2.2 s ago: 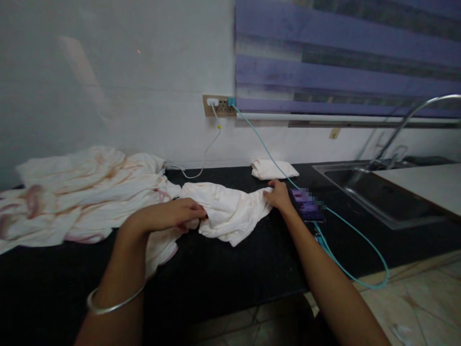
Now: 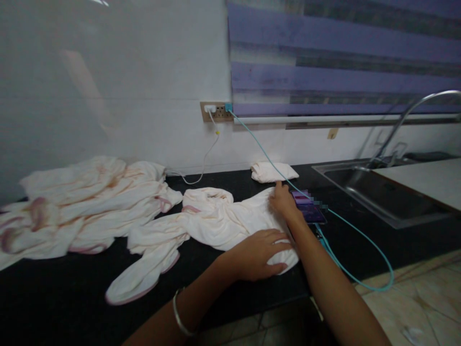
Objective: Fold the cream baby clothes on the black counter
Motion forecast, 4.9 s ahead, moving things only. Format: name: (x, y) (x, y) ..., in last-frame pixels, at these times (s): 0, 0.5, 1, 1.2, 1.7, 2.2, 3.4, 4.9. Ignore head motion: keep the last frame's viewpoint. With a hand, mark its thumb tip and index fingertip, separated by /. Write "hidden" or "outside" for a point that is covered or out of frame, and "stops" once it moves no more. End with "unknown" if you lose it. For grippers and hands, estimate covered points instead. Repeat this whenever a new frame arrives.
cream baby pants with pink trim: (218, 227) (217, 225) (217, 220) (224, 219) (226, 219) (226, 219) (225, 218) (216, 222)
left hand: (288, 271)/(297, 251) (272, 239)/(275, 233) (242, 216)/(239, 207) (237, 207)/(234, 201) (222, 202)/(215, 197) (218, 201)/(213, 199) (218, 202)/(214, 199) (252, 220)/(250, 213)
right hand: (274, 197)/(276, 186) (249, 198)/(256, 188) (253, 200)/(259, 191) (263, 193)/(267, 188) (258, 202)/(265, 193) (268, 197)/(273, 194) (270, 194)/(271, 185) (263, 199)/(265, 193)

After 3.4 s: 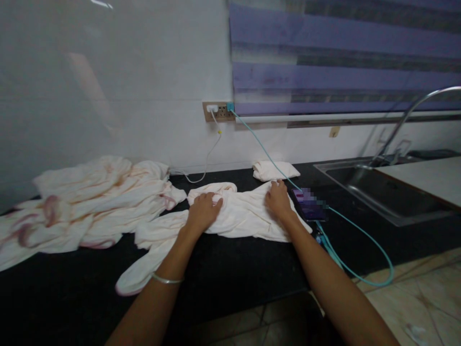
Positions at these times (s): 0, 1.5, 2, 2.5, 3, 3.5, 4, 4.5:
cream baby pants with pink trim: (227, 216) (218, 220) (224, 218) (222, 216) (224, 221) (226, 227) (225, 225) (223, 224)
left hand: (220, 200)/(216, 197) (253, 218)/(251, 211) (213, 202)/(204, 205) unknown
right hand: (271, 193)/(272, 184) (265, 198)/(266, 192) (265, 196)/(270, 192) (265, 196)/(268, 191) (266, 197)/(271, 192) (266, 190)/(269, 186) (264, 199)/(263, 193) (262, 200)/(267, 193)

